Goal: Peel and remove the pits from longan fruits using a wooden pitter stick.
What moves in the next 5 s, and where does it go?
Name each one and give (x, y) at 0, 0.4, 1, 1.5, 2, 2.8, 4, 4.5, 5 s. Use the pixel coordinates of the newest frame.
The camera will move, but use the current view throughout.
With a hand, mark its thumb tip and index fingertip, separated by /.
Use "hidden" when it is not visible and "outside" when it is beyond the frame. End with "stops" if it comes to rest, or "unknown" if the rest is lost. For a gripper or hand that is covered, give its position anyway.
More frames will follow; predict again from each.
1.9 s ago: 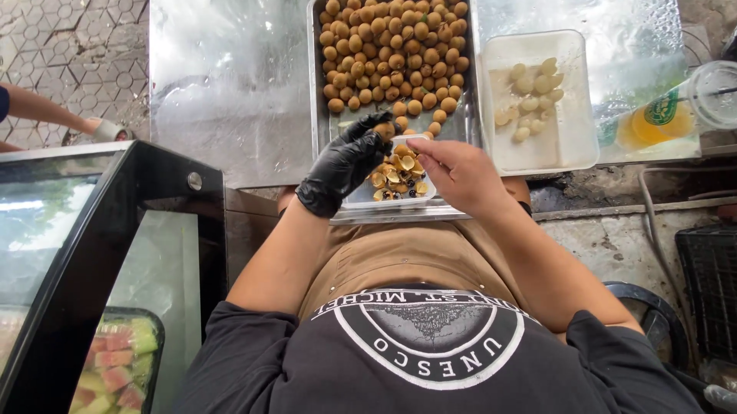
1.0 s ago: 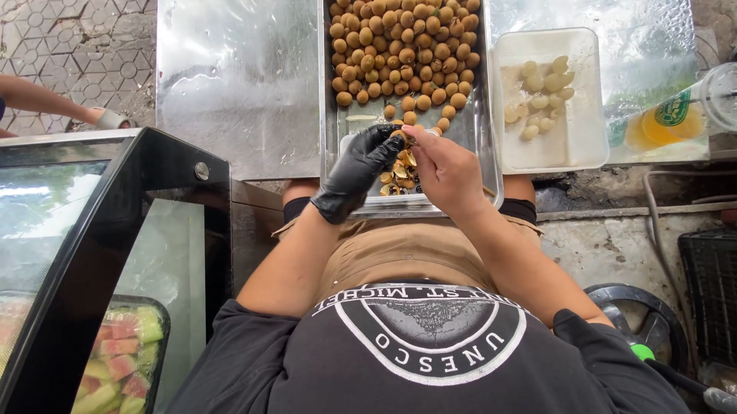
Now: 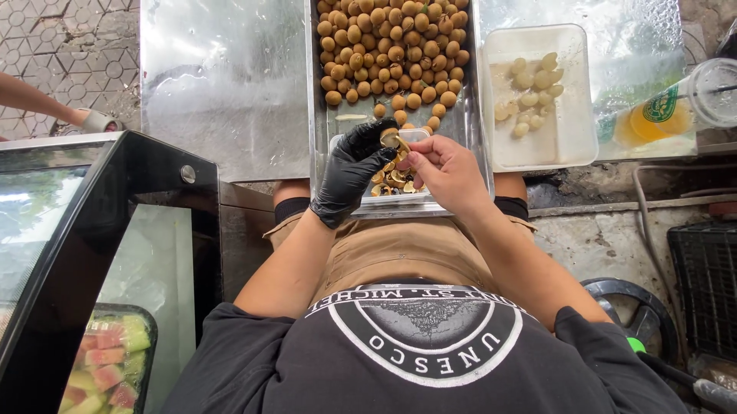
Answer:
wooden pitter stick: (405, 145) (402, 149) (447, 182) (449, 184) (453, 179) hidden (412, 143) (452, 169) (437, 235)
longan fruit: (389, 138) (389, 147) (382, 160) (387, 161) (395, 157) (396, 155) (390, 138) (385, 142) (395, 147)
left hand: (391, 153)/(389, 127) (390, 156)/(392, 130) (375, 151)/(382, 148) (376, 151)/(384, 150) (391, 146)/(389, 152) (396, 145)/(386, 146) (393, 146)/(395, 130) (384, 147)/(383, 134) (391, 155)/(389, 139)
right hand: (412, 155)/(408, 149) (411, 159)/(406, 153) (400, 172)/(399, 168) (402, 170)/(403, 165) (401, 167)/(403, 162) (406, 156)/(403, 156) (410, 154)/(413, 137) (457, 116)/(451, 127) (442, 202)/(438, 214)

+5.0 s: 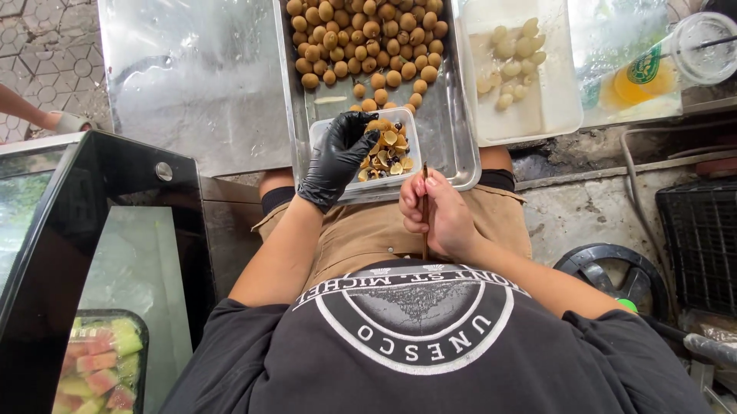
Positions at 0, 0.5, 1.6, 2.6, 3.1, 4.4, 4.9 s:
wooden pitter stick: (425, 213) (443, 181) (426, 98) (402, 119) (556, 62) (457, 102) (473, 99)
left hand: (375, 135)/(372, 119) (380, 141)/(377, 120) (374, 143)/(377, 121) (359, 125)/(364, 118) (372, 163)/(358, 136) (359, 105)/(351, 100) (369, 119)/(362, 109)
right hand: (428, 179)/(425, 191) (451, 146)/(425, 163) (421, 114)/(424, 105) (389, 124)/(384, 123) (544, 45)/(532, 47) (445, 100)/(438, 90) (464, 107)/(446, 101)

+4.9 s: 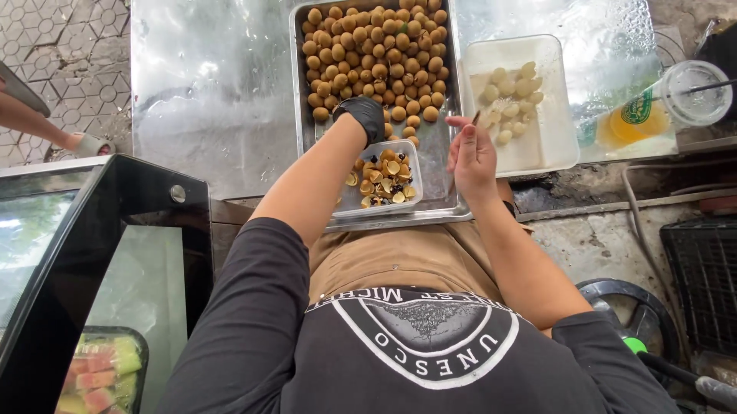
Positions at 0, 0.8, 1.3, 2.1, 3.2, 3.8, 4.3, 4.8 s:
wooden pitter stick: (476, 121) (455, 143) (439, 159) hidden (385, 154) (382, 160) (382, 165) (433, 184)
longan fruit: (376, 130) (376, 134) (375, 136) (372, 148) (369, 143) (369, 156) (370, 160) (387, 159)
left hand: (374, 136)/(368, 126) (365, 135)/(376, 120) (370, 142)/(377, 128) (368, 154)/(374, 136) (366, 151)/(367, 130) (363, 134)/(369, 154) (364, 150)/(373, 152) (384, 150)/(375, 157)
right hand: (467, 128)/(449, 121) (405, 158)/(393, 125) (393, 156)/(377, 126) (407, 163)/(403, 146) (394, 163)/(389, 152) (387, 173)/(383, 161) (389, 172)/(387, 165) (388, 171)/(388, 166)

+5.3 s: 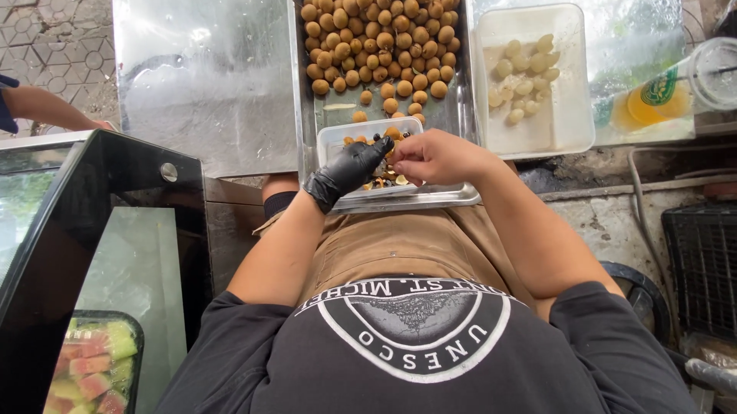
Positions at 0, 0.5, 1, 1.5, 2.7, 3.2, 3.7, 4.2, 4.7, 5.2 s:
wooden pitter stick: (421, 158) (401, 143) (409, 126) (424, 151) (419, 200) (443, 148) (446, 149) (480, 130) (467, 134) (457, 142)
longan fruit: (390, 152) (382, 143) (387, 134) (391, 128) (463, 78) stops
left hand: (384, 157)/(392, 155) (376, 129)/(383, 146) (385, 138)/(388, 129) (373, 126)/(376, 118) (347, 112)/(344, 93) (394, 80)/(393, 73) (407, 72)/(401, 62) (390, 90)/(392, 80) (399, 113)/(392, 102) (371, 111)/(352, 100)
right hand: (401, 169)/(399, 172) (401, 148)/(395, 155) (398, 135)/(394, 130) (404, 127)/(409, 112) (403, 206)/(392, 194) (446, 155)/(427, 141) (451, 157)/(434, 144) (474, 142)/(468, 125) (464, 142)/(460, 129) (425, 128)/(441, 100)

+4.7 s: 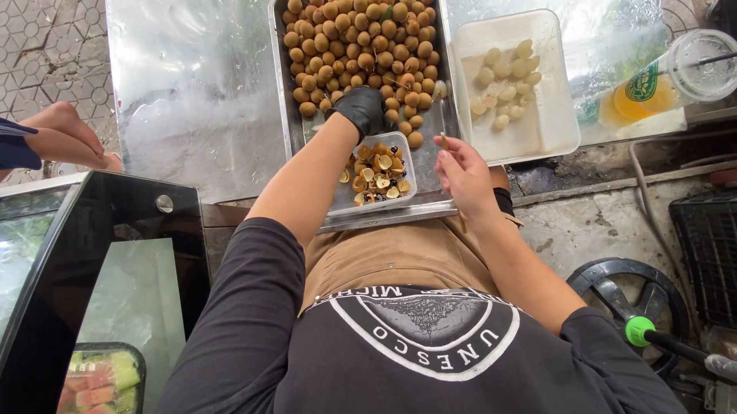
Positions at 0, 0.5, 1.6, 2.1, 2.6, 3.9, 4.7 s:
wooden pitter stick: (446, 145) (438, 151) (451, 170) hidden hidden (386, 165) (369, 159)
longan fruit: hidden hidden (378, 102) (376, 156) (374, 163) (369, 160) (352, 150)
left hand: (380, 126)/(372, 116) (352, 127)/(332, 117) (378, 108)/(377, 94) (372, 171)/(372, 148) (373, 177)/(365, 132) (367, 174)/(361, 146) (349, 162)/(349, 139)
right hand: (443, 153)/(438, 139) (406, 140)/(420, 111) (413, 140)/(408, 124) (397, 174)/(383, 148) (401, 180)/(382, 154) (380, 163)/(379, 155) (386, 168)/(375, 154)

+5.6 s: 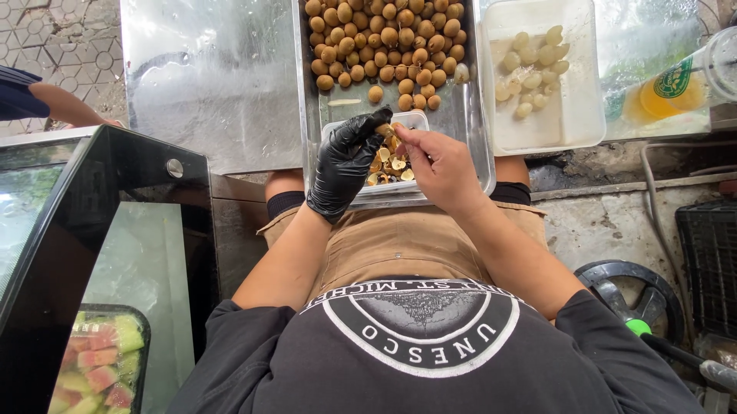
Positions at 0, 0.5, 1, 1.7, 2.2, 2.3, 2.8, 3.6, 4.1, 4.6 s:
wooden pitter stick: (398, 133) (398, 133) (394, 135) (393, 131) (389, 135) (389, 136) (387, 140) (454, 175) (467, 174) hidden
longan fruit: (375, 94) (375, 94) (375, 94) (375, 94) (375, 94) (375, 94) (375, 94) (375, 94) (381, 104) (386, 114)
left hand: (379, 141)/(381, 118) (375, 136)/(379, 114) (374, 137)/(376, 115) (374, 136)/(377, 115) (363, 125)/(374, 125) (363, 125)/(375, 125) (370, 125)/(379, 130) (376, 132)/(363, 147) (377, 92)/(363, 85) (375, 116)/(388, 97)
right hand: (407, 145)/(396, 129) (410, 147)/(399, 132) (407, 148)/(397, 132) (400, 143)/(392, 128) (397, 151)/(386, 135) (397, 151)/(386, 135) (396, 151)/(388, 140) (406, 170)/(414, 164) (414, 173)/(419, 151) (422, 147)/(414, 123)

